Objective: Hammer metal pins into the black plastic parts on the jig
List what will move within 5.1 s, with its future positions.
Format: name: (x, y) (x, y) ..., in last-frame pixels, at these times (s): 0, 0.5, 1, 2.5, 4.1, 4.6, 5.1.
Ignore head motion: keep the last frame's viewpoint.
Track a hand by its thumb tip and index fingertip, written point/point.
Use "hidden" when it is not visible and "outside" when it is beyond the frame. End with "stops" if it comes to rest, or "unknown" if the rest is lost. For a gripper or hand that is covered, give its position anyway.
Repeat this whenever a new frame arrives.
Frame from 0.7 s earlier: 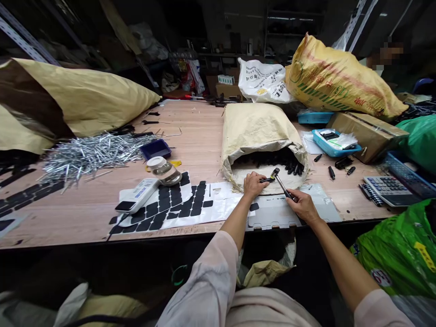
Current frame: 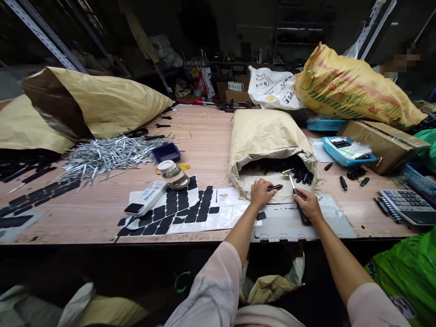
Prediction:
small hammer with black grip: (295, 192) (294, 192) (293, 191) (287, 202) (292, 193) (293, 192) (296, 200)
black plastic part: (275, 187) (277, 253) hidden hidden hidden hidden hidden
black plastic part: hidden hidden (267, 172) (271, 187) hidden hidden hidden
left hand: (275, 190)/(273, 187) (274, 257)/(277, 250) (270, 174)/(269, 173) (275, 190)/(272, 187) (266, 171)/(263, 168) (276, 192)/(275, 188) (277, 191)/(276, 187)
right hand: (293, 194)/(292, 188) (293, 194)/(292, 189) (293, 194)/(291, 189) (290, 208)/(287, 200) (291, 196)/(289, 192) (292, 196)/(291, 191) (296, 207)/(294, 198)

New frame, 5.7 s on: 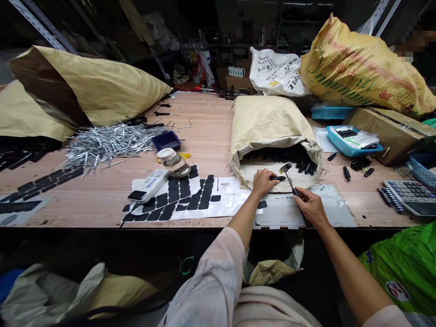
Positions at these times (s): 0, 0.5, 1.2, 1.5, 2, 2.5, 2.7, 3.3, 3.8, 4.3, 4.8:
small hammer with black grip: (294, 189) (298, 187) (296, 188) (296, 189) (296, 187) (297, 188) (296, 191) (287, 195) (298, 191) stops
black plastic part: (277, 178) (282, 190) hidden hidden hidden hidden hidden hidden hidden hidden hidden
black plastic part: hidden hidden hidden hidden (266, 166) (276, 179) (276, 179) (275, 179) (277, 180) hidden hidden
left hand: (278, 181)/(277, 178) (283, 196)/(280, 191) (273, 181)/(271, 177) (268, 161)/(266, 159) (267, 169)/(265, 167) (275, 182)/(274, 178) (276, 183)/(274, 179) (276, 183)/(275, 180) (278, 184)/(277, 180) (282, 241)/(282, 230) (281, 157)/(276, 158)
right hand: (294, 196)/(293, 188) (297, 190)/(296, 184) (295, 191)/(294, 186) (295, 191)/(294, 186) (295, 190)/(294, 185) (296, 193)/(295, 187) (297, 199)/(295, 190) (290, 203)/(287, 195) (297, 194)/(295, 188) stops

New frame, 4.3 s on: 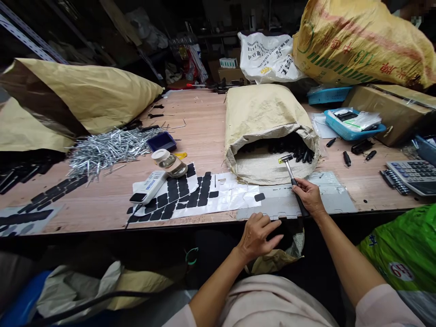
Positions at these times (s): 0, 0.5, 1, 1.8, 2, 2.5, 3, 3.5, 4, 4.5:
left hand: (281, 231)/(280, 220) (278, 147)/(272, 149) (274, 171)/(271, 169) (274, 175)/(273, 172) (274, 175)/(273, 172) (275, 177)/(274, 175) (275, 219)/(276, 208) (252, 148)/(250, 149) (261, 162)/(260, 163) (273, 175)/(271, 171)

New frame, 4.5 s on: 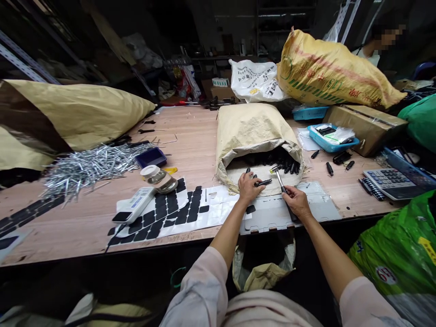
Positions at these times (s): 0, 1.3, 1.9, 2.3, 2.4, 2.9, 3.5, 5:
small hammer with black grip: (283, 190) (281, 189) (283, 189) (283, 188) (283, 188) (282, 191) (277, 198) (285, 196)
black plastic part: (254, 177) (254, 177) (254, 177) (254, 177) (255, 179) (264, 183) (263, 183) hidden
black plastic part: (247, 172) (247, 172) (247, 172) (247, 172) (247, 172) (247, 172) (247, 172) (259, 176)
left hand: (263, 186)/(261, 183) (264, 187)/(263, 183) (265, 252)/(266, 239) (259, 181)/(255, 179) (259, 181)/(256, 179) (265, 186)/(266, 183) (266, 187)/(265, 184) (261, 181)/(259, 179)
right hand: (282, 193)/(281, 187) (281, 193)/(281, 186) (282, 192)/(282, 186) (282, 191)/(281, 186) (282, 191)/(281, 186) (283, 197)/(281, 190) (281, 206)/(277, 197) (284, 200)/(283, 193)

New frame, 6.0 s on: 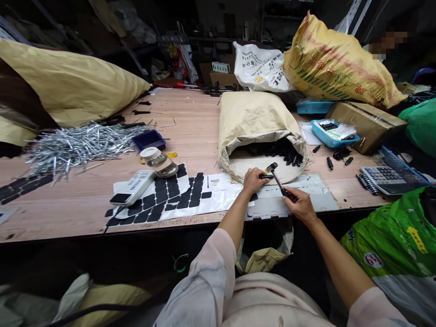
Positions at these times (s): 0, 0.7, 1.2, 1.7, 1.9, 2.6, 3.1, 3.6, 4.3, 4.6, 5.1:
small hammer with black grip: (282, 189) (287, 188) (285, 188) (286, 187) (288, 186) (283, 185) (276, 189) (294, 183) stops
black plastic part: (266, 176) (273, 209) hidden hidden hidden hidden hidden hidden hidden hidden hidden
left hand: (268, 180)/(267, 177) (273, 210)/(273, 205) (260, 175)/(262, 169) (255, 161)/(254, 160) (266, 173)/(266, 172) (266, 177)/(264, 173) (266, 177)/(265, 174) (265, 175)/(264, 173) (271, 219)/(270, 208) (275, 155)/(269, 153) (270, 162)/(267, 160)
right hand: (284, 197)/(281, 189) (286, 192)/(286, 186) (285, 194)/(283, 187) (286, 192)/(284, 186) (287, 192)/(285, 186) (284, 193)/(282, 185) (279, 195)/(276, 187) (291, 184)/(292, 179) stops

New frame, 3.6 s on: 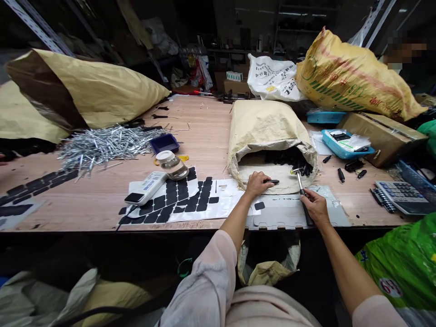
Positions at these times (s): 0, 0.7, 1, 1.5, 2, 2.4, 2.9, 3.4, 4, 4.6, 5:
small hammer with black grip: (302, 193) (303, 192) (307, 189) (304, 190) (300, 194) (293, 197) stops
black plastic part: hidden hidden hidden (278, 167) (275, 183) (275, 182) (275, 183) (280, 208) hidden hidden hidden
left hand: (272, 183)/(272, 180) (278, 230)/(277, 218) (284, 163)/(278, 161) (278, 170)/(276, 167) (276, 185)/(275, 181) (276, 184)/(276, 180) (275, 186)/(275, 182) (278, 211)/(277, 210) (279, 262)/(278, 257) (252, 158)/(240, 155) (246, 154)/(242, 153)
right hand: (300, 194)/(300, 189) (301, 194)/(301, 188) (305, 191)/(305, 186) (302, 192)/(302, 187) (300, 199)/(298, 191) (295, 204)/(292, 196) (292, 204)/(290, 197) (296, 201)/(294, 194) stops

